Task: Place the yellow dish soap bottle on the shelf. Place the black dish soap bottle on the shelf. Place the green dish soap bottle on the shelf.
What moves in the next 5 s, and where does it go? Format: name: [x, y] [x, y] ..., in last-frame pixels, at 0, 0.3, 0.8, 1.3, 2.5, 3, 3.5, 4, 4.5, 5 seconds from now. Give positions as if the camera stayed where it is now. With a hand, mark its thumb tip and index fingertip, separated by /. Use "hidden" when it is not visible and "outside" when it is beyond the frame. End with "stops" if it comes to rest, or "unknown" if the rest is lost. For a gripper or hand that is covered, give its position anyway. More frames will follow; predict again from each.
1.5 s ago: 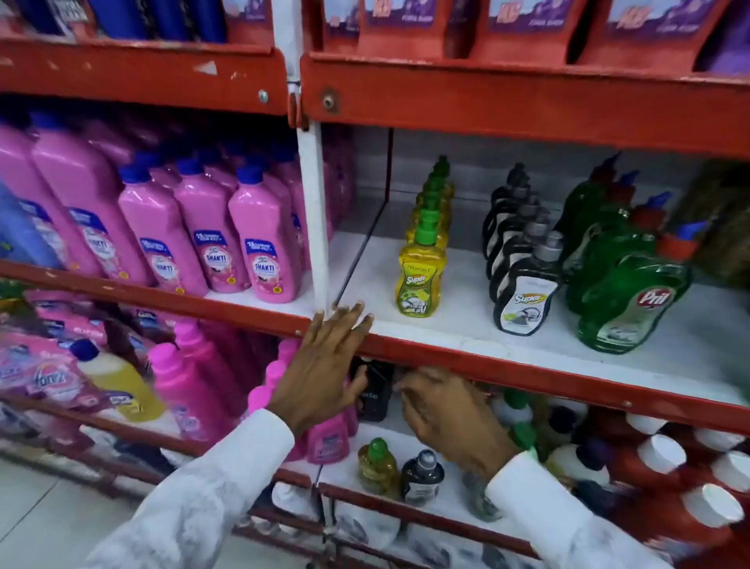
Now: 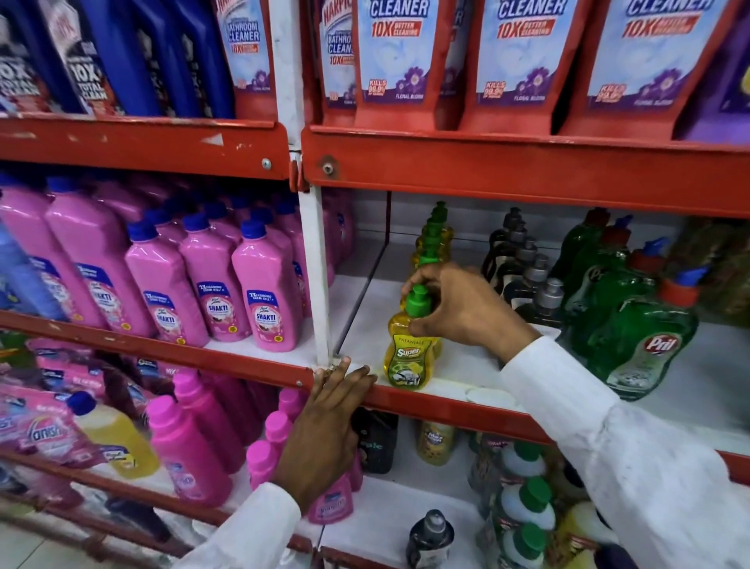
black dish soap bottle with grey cap: [430, 542] [430, 542] [430, 542] [435, 540] [537, 362] stops
green Pril dish soap bottle: hidden hidden outside outside outside outside outside [733, 379] [684, 377] [665, 374]
left hand: [348, 435]/[375, 373] [362, 436]/[381, 370] [417, 439]/[464, 391] [434, 442]/[464, 395] [453, 460]/[462, 399] [570, 486]/[586, 424] [568, 488]/[579, 425] [563, 489]/[580, 423] [604, 458]/[600, 426] [660, 416]/[623, 378]
right hand: [404, 333]/[402, 296] [419, 333]/[413, 278] [460, 505]/[461, 478] [436, 544]/[427, 526] [546, 332]/[541, 295] [657, 337]/[663, 315] outside [671, 381]/[743, 372] [655, 407]/[703, 376] [683, 425]/[677, 396]

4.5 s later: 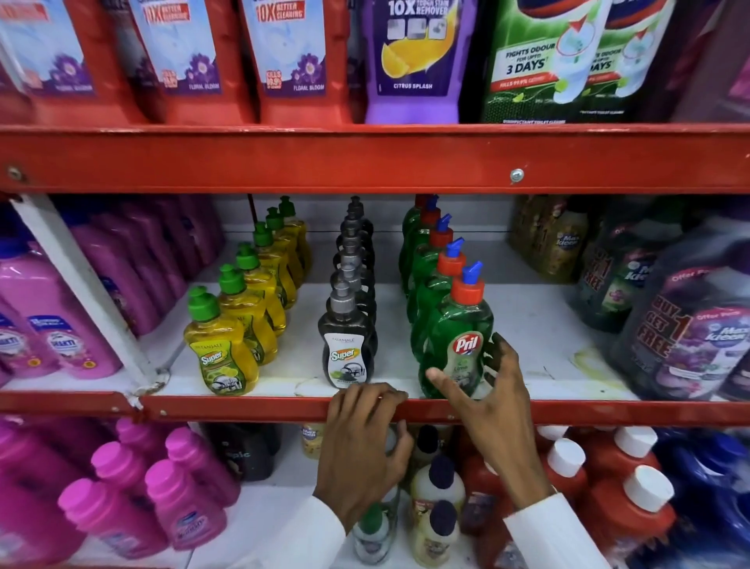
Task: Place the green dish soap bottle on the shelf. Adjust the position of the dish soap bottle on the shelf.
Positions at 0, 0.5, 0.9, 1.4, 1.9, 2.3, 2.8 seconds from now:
left hand: [406, 427]/[405, 397] [447, 378]/[425, 348] [442, 378]/[424, 349] [330, 356]/[314, 334] [341, 371]/[333, 349] [338, 374]/[332, 349] [173, 374]/[157, 358]
right hand: [431, 373]/[485, 335] [474, 383]/[472, 357] [471, 387]/[471, 359] [371, 381]/[368, 350] [368, 370]/[368, 347] [366, 376]/[368, 351] [263, 383]/[258, 363]

